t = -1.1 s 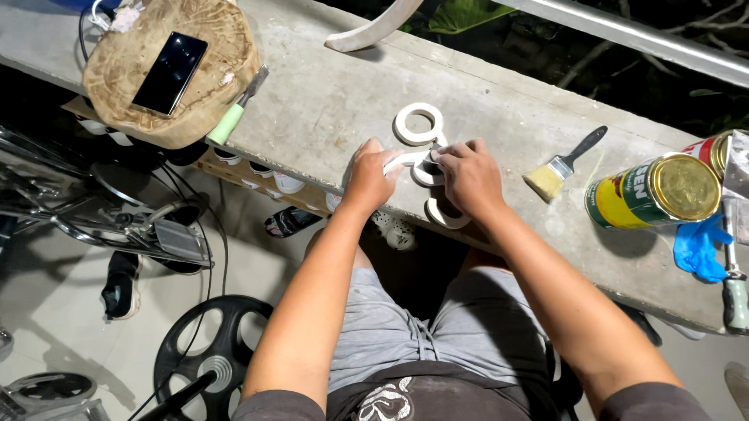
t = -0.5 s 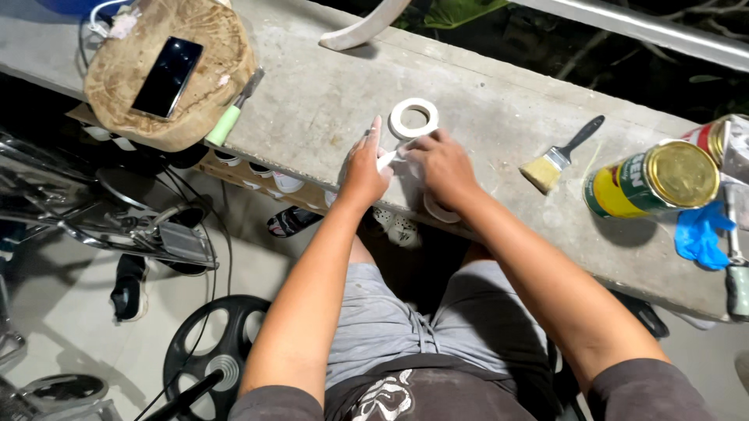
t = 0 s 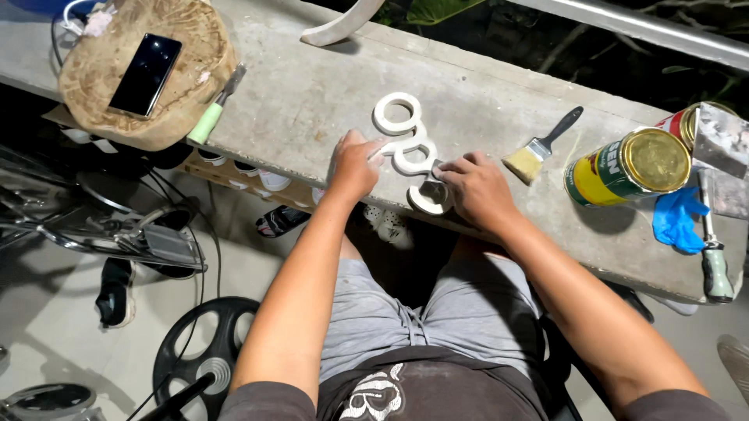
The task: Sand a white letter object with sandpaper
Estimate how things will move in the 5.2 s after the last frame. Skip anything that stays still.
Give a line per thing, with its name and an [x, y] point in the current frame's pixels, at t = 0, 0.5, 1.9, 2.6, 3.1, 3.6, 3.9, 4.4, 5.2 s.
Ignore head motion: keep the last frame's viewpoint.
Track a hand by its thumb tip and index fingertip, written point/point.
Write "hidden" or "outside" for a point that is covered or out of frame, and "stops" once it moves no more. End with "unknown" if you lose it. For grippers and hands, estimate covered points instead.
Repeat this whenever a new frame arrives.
white cut-out letter piece: [411, 156] [426, 157] stops
small gray sandpaper piece: [439, 170] [429, 167] [452, 166] [451, 162] [466, 185] [459, 177] [464, 184] [461, 172] [467, 192]
left hand: [384, 160]/[386, 143] [417, 174]/[406, 144] [423, 180]/[415, 151] stops
right hand: [449, 183]/[441, 181] [439, 179]/[434, 176] [456, 183]/[452, 179] [455, 178]/[449, 173] [478, 197]/[470, 196] [464, 191]/[459, 188] [475, 197]/[469, 200] [462, 184]/[457, 174] [470, 210]/[462, 197]

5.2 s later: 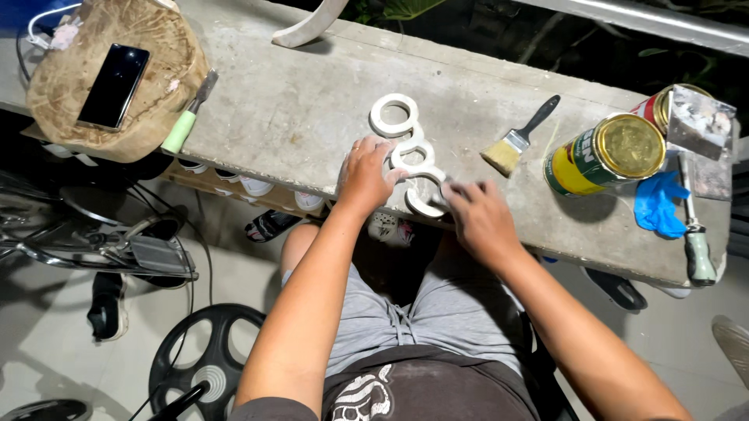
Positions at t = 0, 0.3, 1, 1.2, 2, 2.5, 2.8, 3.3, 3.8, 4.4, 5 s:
white cut-out letter piece: [410, 156] [411, 153] [411, 156] [411, 154] [410, 154] [410, 154] [409, 152] [411, 153] [410, 154] [410, 155] [387, 138]
small gray sandpaper piece: [448, 187] [445, 179] [443, 172] [451, 183] [441, 168] [454, 188] [446, 174] [454, 197] [444, 170] [450, 218] [440, 140]
left hand: [403, 176]/[394, 148] [407, 173]/[396, 147] [406, 176]/[393, 150] [406, 175]/[393, 148] [405, 174]/[392, 148] [405, 174]/[392, 148] [405, 172]/[392, 144] [407, 174]/[394, 146] [405, 173]/[392, 145] [406, 175]/[391, 148] [393, 159]/[378, 138]
right hand: [453, 205]/[444, 193] [446, 196]/[441, 186] [448, 186]/[441, 183] [455, 201]/[451, 198] [442, 177]/[439, 175] [460, 205]/[453, 203] [453, 189]/[442, 182] [459, 215]/[451, 206] [448, 178]/[448, 182] [457, 228]/[454, 229] [428, 171]/[443, 148]

